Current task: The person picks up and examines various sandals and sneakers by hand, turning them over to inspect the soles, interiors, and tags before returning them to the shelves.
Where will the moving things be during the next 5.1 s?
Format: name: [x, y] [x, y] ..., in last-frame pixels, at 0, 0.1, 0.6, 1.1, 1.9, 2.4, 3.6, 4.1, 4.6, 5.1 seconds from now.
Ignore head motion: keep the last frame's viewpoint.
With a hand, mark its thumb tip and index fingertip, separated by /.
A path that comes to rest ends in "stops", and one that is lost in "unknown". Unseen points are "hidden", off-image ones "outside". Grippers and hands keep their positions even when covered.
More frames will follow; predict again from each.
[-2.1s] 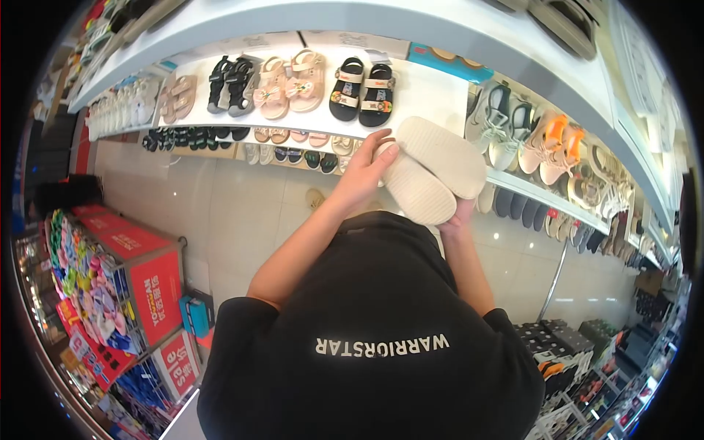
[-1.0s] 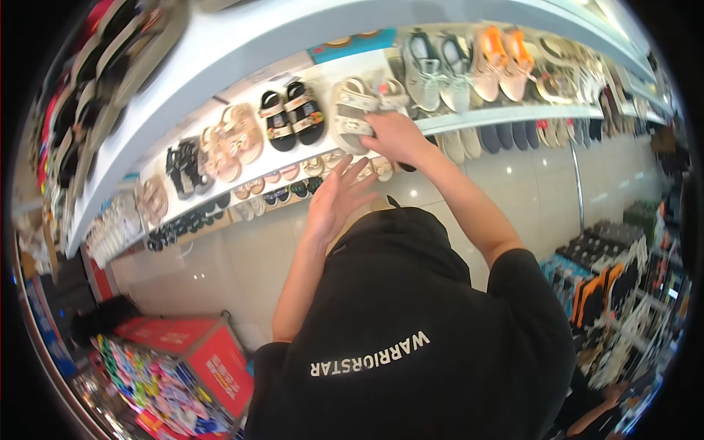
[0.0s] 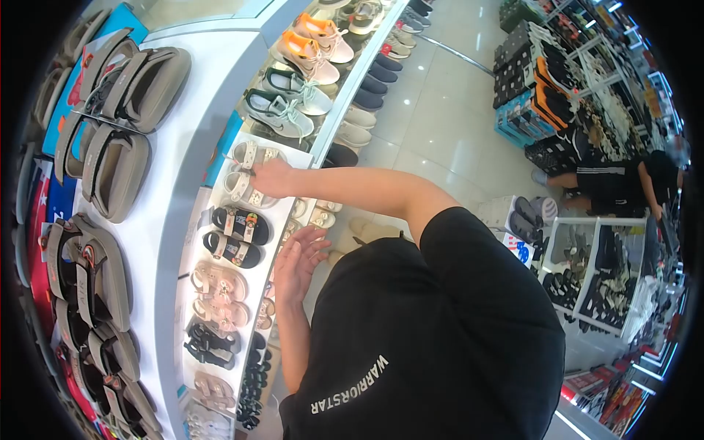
pair of beige sandals: [253, 174] [253, 176] [257, 178] [256, 179] [271, 148] stops
left hand: [296, 242]/[311, 227] [301, 244]/[315, 229] [312, 255]/[330, 244] [303, 258]/[321, 245] [365, 183]/[383, 182] [412, 143]/[418, 145] [384, 87]/[377, 74] outside outside outside
right hand: [263, 185]/[264, 183] [265, 181]/[267, 179] [265, 186]/[264, 185] [265, 184]/[264, 184] [330, 186]/[324, 179] [435, 166]/[430, 164] outside outside outside outside

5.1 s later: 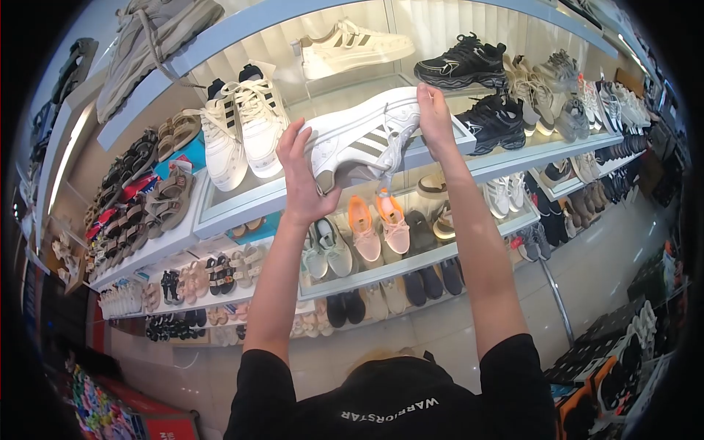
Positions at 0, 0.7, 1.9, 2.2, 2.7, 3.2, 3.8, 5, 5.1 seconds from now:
white sneaker with taupe stripes: [365, 135] [356, 90] [376, 103] [372, 105] [354, 113] stops
white sneaker with navy stripes: [262, 121] [262, 121] [262, 121] [262, 121] [262, 121] [262, 121] [265, 106] [205, 191] [204, 192]
left hand: [330, 178]/[310, 127] [302, 145]/[288, 119] [349, 119]/[340, 115] [339, 139]/[320, 133] [201, 174]/[194, 164] [211, 177]/[205, 168] [201, 176]/[196, 168] [154, 209]/[163, 175] [153, 211]/[162, 177]
right hand: [422, 85]/[418, 91] [444, 86]/[423, 87] [427, 108]/[438, 96] [421, 109]/[435, 93] [351, 122]/[356, 101] [240, 167]/[271, 118] [274, 140]/[282, 124] [252, 183]/[258, 120] [252, 183]/[258, 121]

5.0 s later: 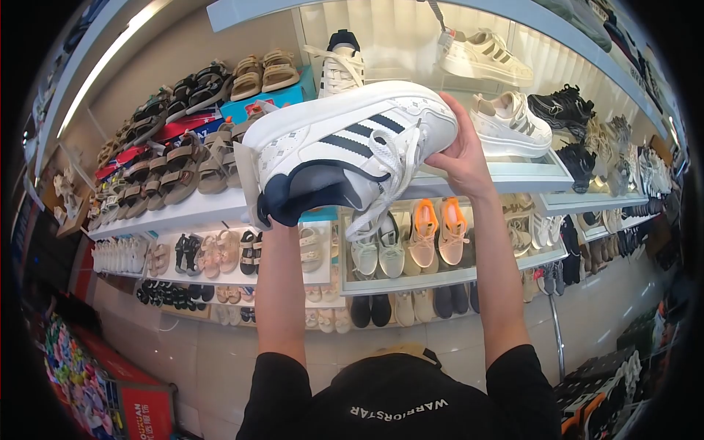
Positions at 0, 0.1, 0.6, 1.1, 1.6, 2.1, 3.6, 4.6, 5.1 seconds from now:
white sneaker with navy stripes: [347, 148] [346, 150] [341, 125] [354, 113] [408, 81] stops
white sneaker with navy stripes: [341, 66] [341, 66] [341, 66] [341, 66] [341, 66] [341, 66] [352, 91] [322, 120] [342, 130]
left hand: [260, 150]/[281, 107] [258, 152]/[281, 108] [287, 151]/[297, 118] [301, 127]/[312, 111] [334, 144]/[308, 118] [335, 144]/[316, 120] [311, 116]/[309, 118] [289, 126]/[288, 108] [238, 141]/[272, 113]
right hand: [424, 161]/[440, 95] [424, 161]/[441, 95] [411, 168]/[423, 114] [396, 182]/[416, 115] [401, 113]/[439, 98] [394, 112]/[436, 109] [377, 117]/[372, 92] [397, 149]/[398, 114] [398, 167]/[413, 107]

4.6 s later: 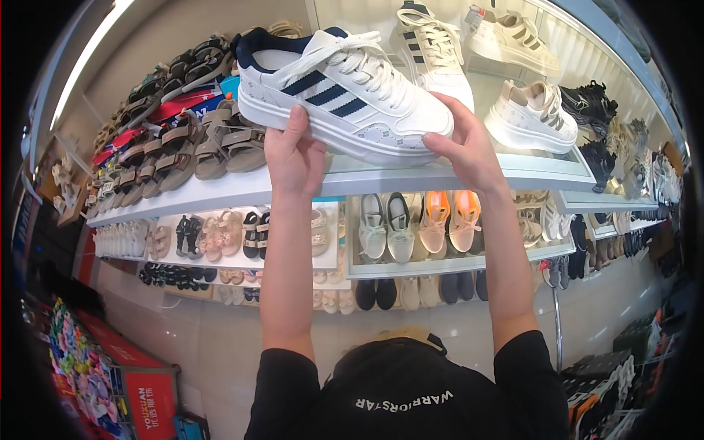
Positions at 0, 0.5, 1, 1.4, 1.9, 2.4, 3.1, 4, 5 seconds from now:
white sneaker with navy stripes: [343, 99] [353, 112] [336, 134] [335, 131] [352, 93] [362, 72] [370, 81] [385, 78] [391, 74]
left hand: [298, 105]/[297, 83] [237, 122]/[278, 89] [219, 137]/[250, 85] [227, 129]/[263, 85] [365, 111]/[328, 83] [352, 57]/[355, 54] [363, 63]/[375, 70] [394, 131]/[365, 93] [375, 125]/[334, 93]
right hand: [426, 136]/[425, 94] [425, 157]/[444, 88] [422, 169]/[421, 105] [423, 168]/[422, 106] [426, 142]/[423, 107] [419, 152]/[411, 118] [422, 144]/[415, 125] [426, 140]/[421, 133] [432, 166]/[433, 162]

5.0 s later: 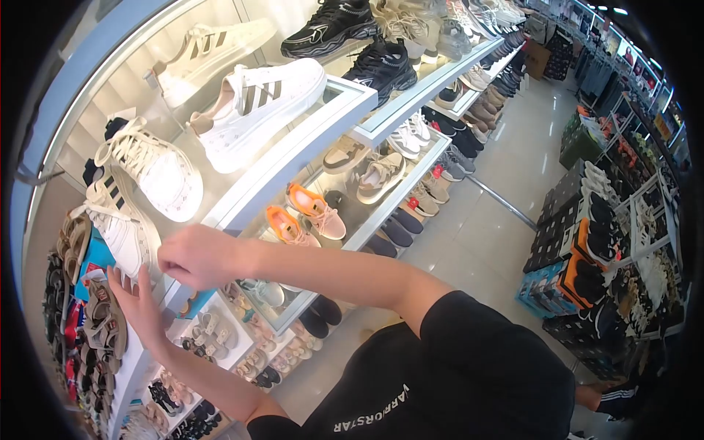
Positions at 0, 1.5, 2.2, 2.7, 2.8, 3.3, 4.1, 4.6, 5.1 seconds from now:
black chunky sneaker: [381, 68] [381, 68] [403, 56] [400, 61] [377, 83] [375, 83] [372, 84] [381, 82] [382, 81]
left hand: [138, 268]/[110, 265] [387, 118]/[379, 106] [395, 94]/[366, 99] [377, 72]/[369, 56] [370, 74]/[365, 58] [372, 74]/[372, 58] [371, 72]/[368, 62] [377, 65]/[374, 54] [377, 65]/[376, 54]
right hand: [174, 273]/[173, 268] [406, 61]/[397, 38] [425, 57]/[428, 41] [456, 66]/[453, 36] [466, 62]/[454, 33] [458, 72]/[447, 72] [456, 74]/[445, 65] [452, 60]/[444, 54] [457, 58]/[454, 51]

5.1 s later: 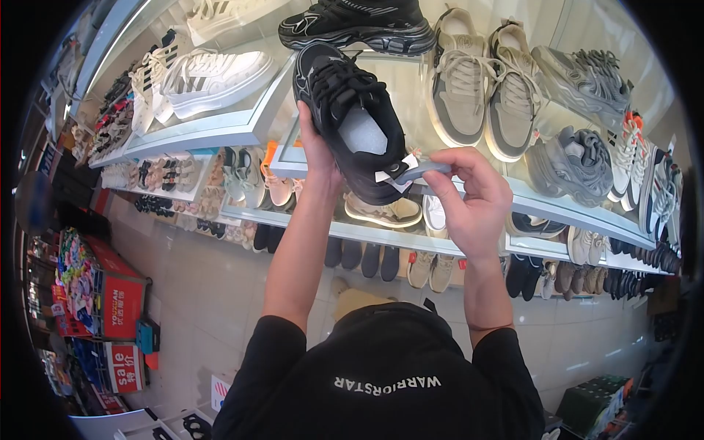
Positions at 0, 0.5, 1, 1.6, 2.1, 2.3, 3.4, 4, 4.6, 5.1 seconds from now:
black chunky sneaker: [349, 121] [350, 118] [352, 117] [353, 119] [357, 120] [359, 119] [354, 120] [358, 118] [362, 118] [380, 128]
left hand: [299, 100]/[344, 81] [298, 98]/[343, 78] [299, 98]/[343, 80] [297, 101]/[345, 81] [304, 99]/[352, 84] [303, 97]/[352, 82] [300, 98]/[347, 81] [302, 98]/[351, 82] [304, 96]/[351, 80] [322, 129]/[357, 116]
right hand: [426, 174]/[435, 158] [428, 175]/[437, 163] [421, 162]/[427, 168] [426, 167]/[435, 151] [421, 168]/[427, 133] [418, 175]/[431, 132] [389, 191]/[420, 137] [396, 184]/[418, 174] [398, 188]/[425, 160] [419, 171]/[454, 132]

